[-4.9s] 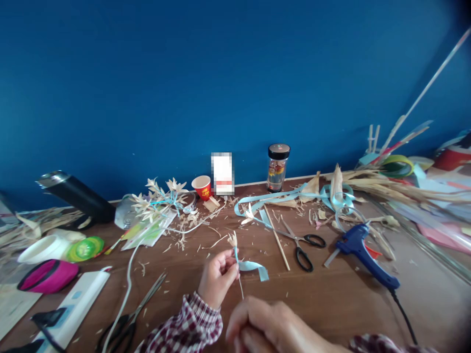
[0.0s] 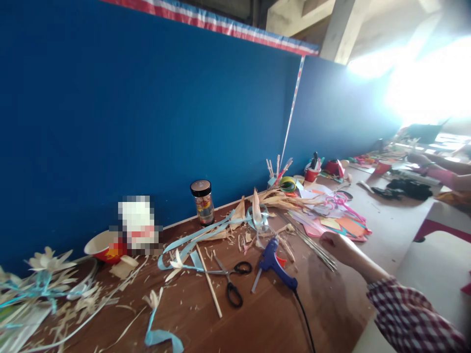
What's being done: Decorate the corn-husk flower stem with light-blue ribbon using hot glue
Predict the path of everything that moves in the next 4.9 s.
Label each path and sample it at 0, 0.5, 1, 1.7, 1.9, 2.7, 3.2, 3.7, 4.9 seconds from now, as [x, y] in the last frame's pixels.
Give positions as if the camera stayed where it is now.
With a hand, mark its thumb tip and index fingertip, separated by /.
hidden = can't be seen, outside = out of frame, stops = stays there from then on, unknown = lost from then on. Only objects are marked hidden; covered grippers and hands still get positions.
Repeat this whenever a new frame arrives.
corn-husk flower stem with light-blue ribbon: [152, 318] [152, 318] [152, 318] [152, 318] [152, 318] [152, 318] [150, 328] [153, 326] [155, 300]
right hand: [323, 244]/[324, 248] [312, 321]/[318, 330] unknown

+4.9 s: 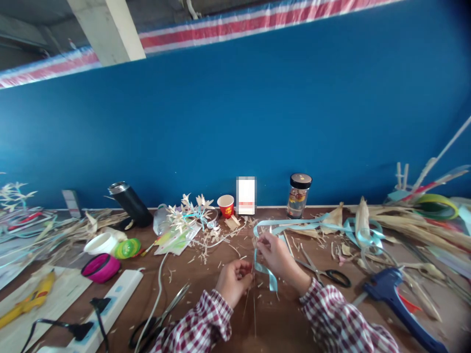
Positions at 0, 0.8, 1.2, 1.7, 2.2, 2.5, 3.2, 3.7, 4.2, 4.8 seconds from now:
corn-husk flower stem with light-blue ribbon: [255, 253] [256, 248] [256, 235] [268, 223] [269, 218] [266, 218] [268, 210] [271, 208] [270, 204] [274, 225]
left hand: [255, 275]/[253, 269] [256, 275]/[254, 268] [255, 256]/[255, 250] [269, 245]/[270, 244] [271, 240]/[272, 244] [269, 243]/[269, 247] [275, 237]/[272, 240] [271, 233]/[272, 234] [266, 226]/[268, 224] [276, 250]/[272, 249]
right hand: [259, 243]/[258, 246] [261, 238]/[261, 241] [262, 227]/[260, 224] [267, 230]/[267, 237] [272, 222]/[271, 234] [270, 221]/[271, 234] [272, 214]/[268, 221] [273, 216]/[272, 219] [269, 207]/[270, 212] [270, 230]/[273, 237]

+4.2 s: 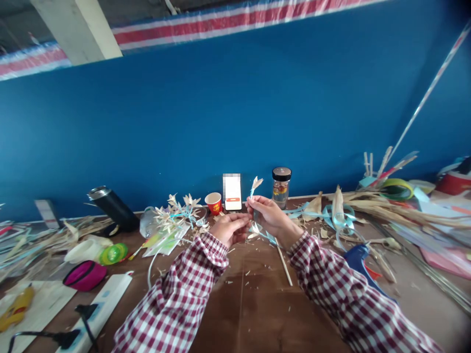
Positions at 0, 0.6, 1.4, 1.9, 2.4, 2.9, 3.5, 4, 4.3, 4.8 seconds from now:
corn-husk flower stem with light-blue ribbon: [251, 197] [257, 216] [249, 226] [247, 227] [220, 221] [234, 224] stops
left hand: [249, 217]/[250, 216] [259, 239]/[257, 239] [249, 237]/[250, 239] [247, 233]/[247, 234] [220, 226]/[222, 225] [237, 230]/[238, 231] [245, 235]/[245, 234] [243, 236]/[243, 236] stops
right hand: [250, 200]/[251, 204] [253, 221]/[256, 228] [245, 232]/[248, 238] [246, 229]/[245, 235] [250, 230]/[251, 232] [245, 231]/[248, 233] [244, 232]/[248, 238] stops

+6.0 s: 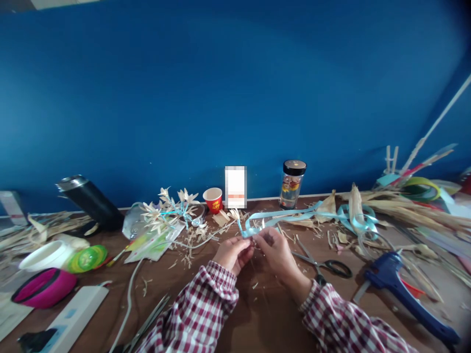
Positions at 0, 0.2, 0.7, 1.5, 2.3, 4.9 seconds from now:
corn-husk flower stem with light-blue ribbon: [240, 227] [240, 227] [239, 228] [242, 226] [238, 216] [232, 243]
left hand: [251, 240]/[252, 239] [254, 241]/[253, 240] [255, 244]/[251, 243] [248, 235]/[251, 239] [247, 227]/[248, 231] [246, 251]/[248, 254]
right hand: [255, 234]/[259, 241] [256, 238]/[259, 244] [255, 238]/[257, 244] [269, 226]/[268, 217] [267, 217]/[261, 216] unknown

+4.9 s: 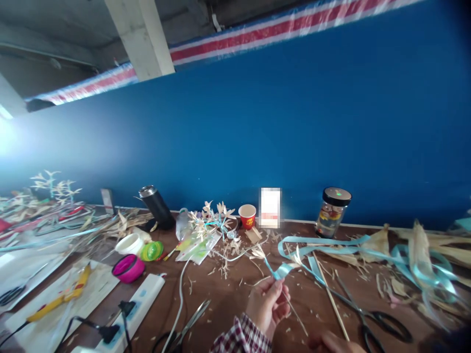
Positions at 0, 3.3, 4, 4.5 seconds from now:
corn-husk flower stem with light-blue ribbon: [269, 267] [276, 274] [277, 274] [274, 277]
left hand: [284, 279]/[284, 281] [287, 291]/[286, 296] [288, 294]/[288, 296] [288, 293]/[285, 300]

